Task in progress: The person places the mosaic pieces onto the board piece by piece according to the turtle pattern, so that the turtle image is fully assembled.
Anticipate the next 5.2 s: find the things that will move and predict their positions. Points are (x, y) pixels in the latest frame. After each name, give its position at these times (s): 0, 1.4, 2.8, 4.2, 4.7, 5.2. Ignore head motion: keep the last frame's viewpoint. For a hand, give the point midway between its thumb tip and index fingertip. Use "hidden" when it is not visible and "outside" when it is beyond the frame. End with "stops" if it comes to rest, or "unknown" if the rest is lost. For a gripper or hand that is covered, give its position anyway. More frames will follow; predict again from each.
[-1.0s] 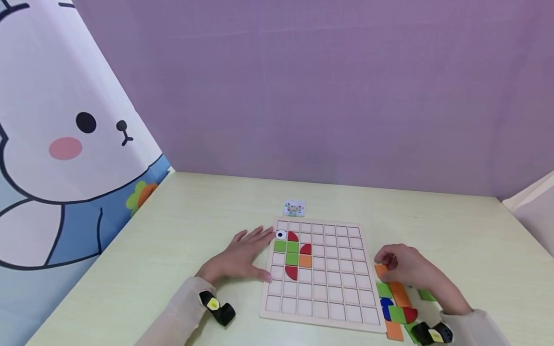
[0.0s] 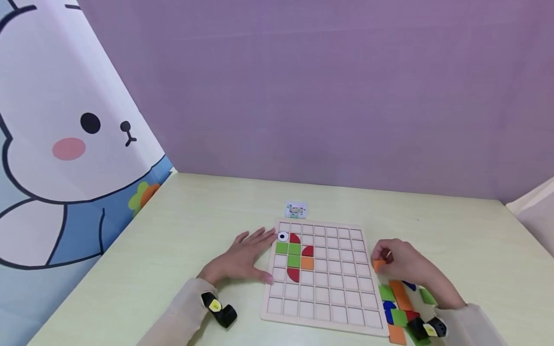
orange square tile: (379, 264) (330, 267) (306, 280) stops
right hand: (375, 268) (327, 266) (303, 279) (306, 279) (321, 276) (352, 275)

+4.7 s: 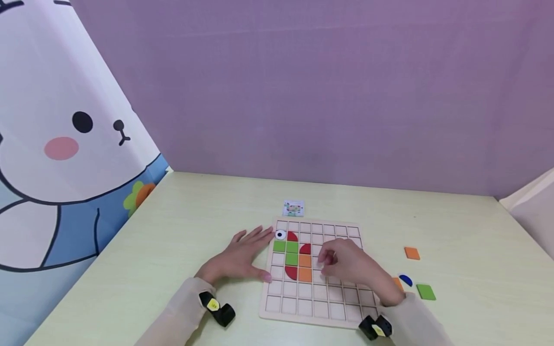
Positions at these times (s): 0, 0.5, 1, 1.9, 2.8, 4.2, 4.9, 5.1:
blue semicircle tile: (406, 280) (406, 280) (406, 280) (404, 277) (388, 264) (318, 265) (305, 283) (304, 286)
right hand: (319, 269) (350, 268) (391, 271) (402, 280) (388, 267) (317, 267) (304, 284) (304, 288)

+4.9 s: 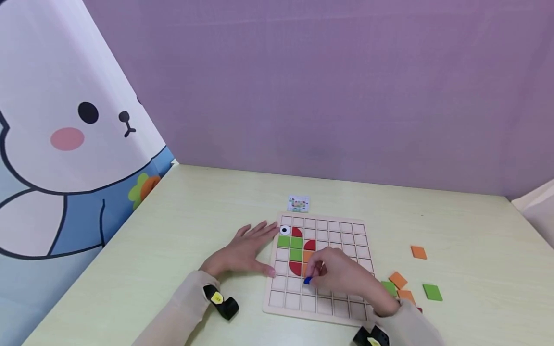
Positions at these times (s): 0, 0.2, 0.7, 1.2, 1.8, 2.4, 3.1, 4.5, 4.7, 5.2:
green square tile: (433, 292) (433, 292) (433, 292) (433, 292) (433, 292) (433, 292) (433, 292) (429, 287) (422, 281) (403, 261)
right hand: (307, 282) (307, 286) (304, 288) (303, 286) (305, 283) (340, 262) (388, 259) (425, 288) (420, 282) (399, 266)

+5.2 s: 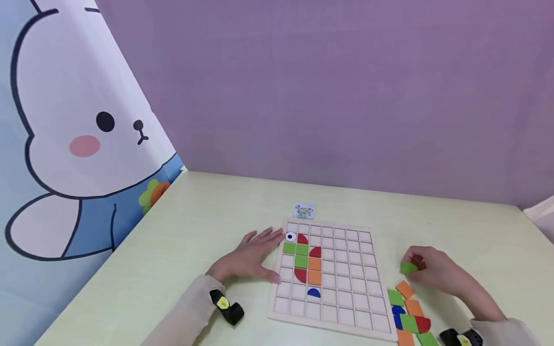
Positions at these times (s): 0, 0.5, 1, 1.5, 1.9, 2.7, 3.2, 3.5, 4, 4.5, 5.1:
green square tile: (409, 268) (383, 251) (359, 243) (342, 245) (333, 249) (328, 253) stops
right hand: (405, 273) (379, 257) (358, 246) (340, 246) (333, 249) (326, 252) (325, 253) (326, 252) (327, 252) (336, 253) (365, 260)

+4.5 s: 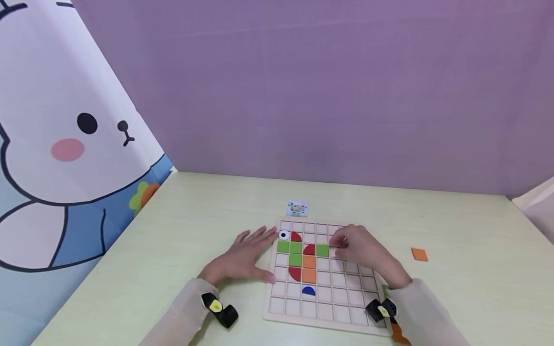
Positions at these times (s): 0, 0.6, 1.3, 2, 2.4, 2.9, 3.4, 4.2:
orange square tile: (398, 283) (398, 283) (398, 283) (395, 277) (389, 268) (382, 261) (373, 254) (349, 253)
right hand: (331, 250) (359, 256) (388, 276) (392, 280) (386, 271) (380, 263) (372, 256) (345, 252)

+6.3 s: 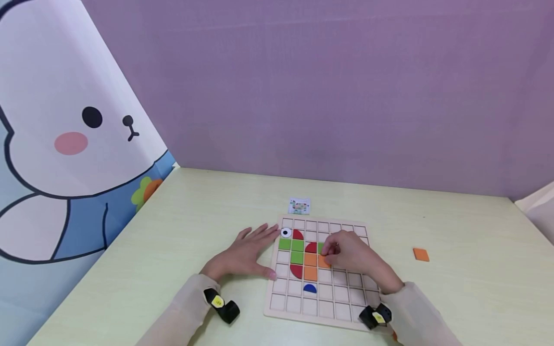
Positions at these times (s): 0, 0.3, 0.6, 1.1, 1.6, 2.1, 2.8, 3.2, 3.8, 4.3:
green square tile: (391, 291) (391, 291) (391, 291) (391, 291) (391, 291) (391, 291) (390, 290) (390, 289) (387, 277) (373, 266)
right hand: (322, 259) (322, 259) (323, 259) (336, 258) (364, 264) (383, 279) (387, 291) (387, 293) (385, 279) (370, 267)

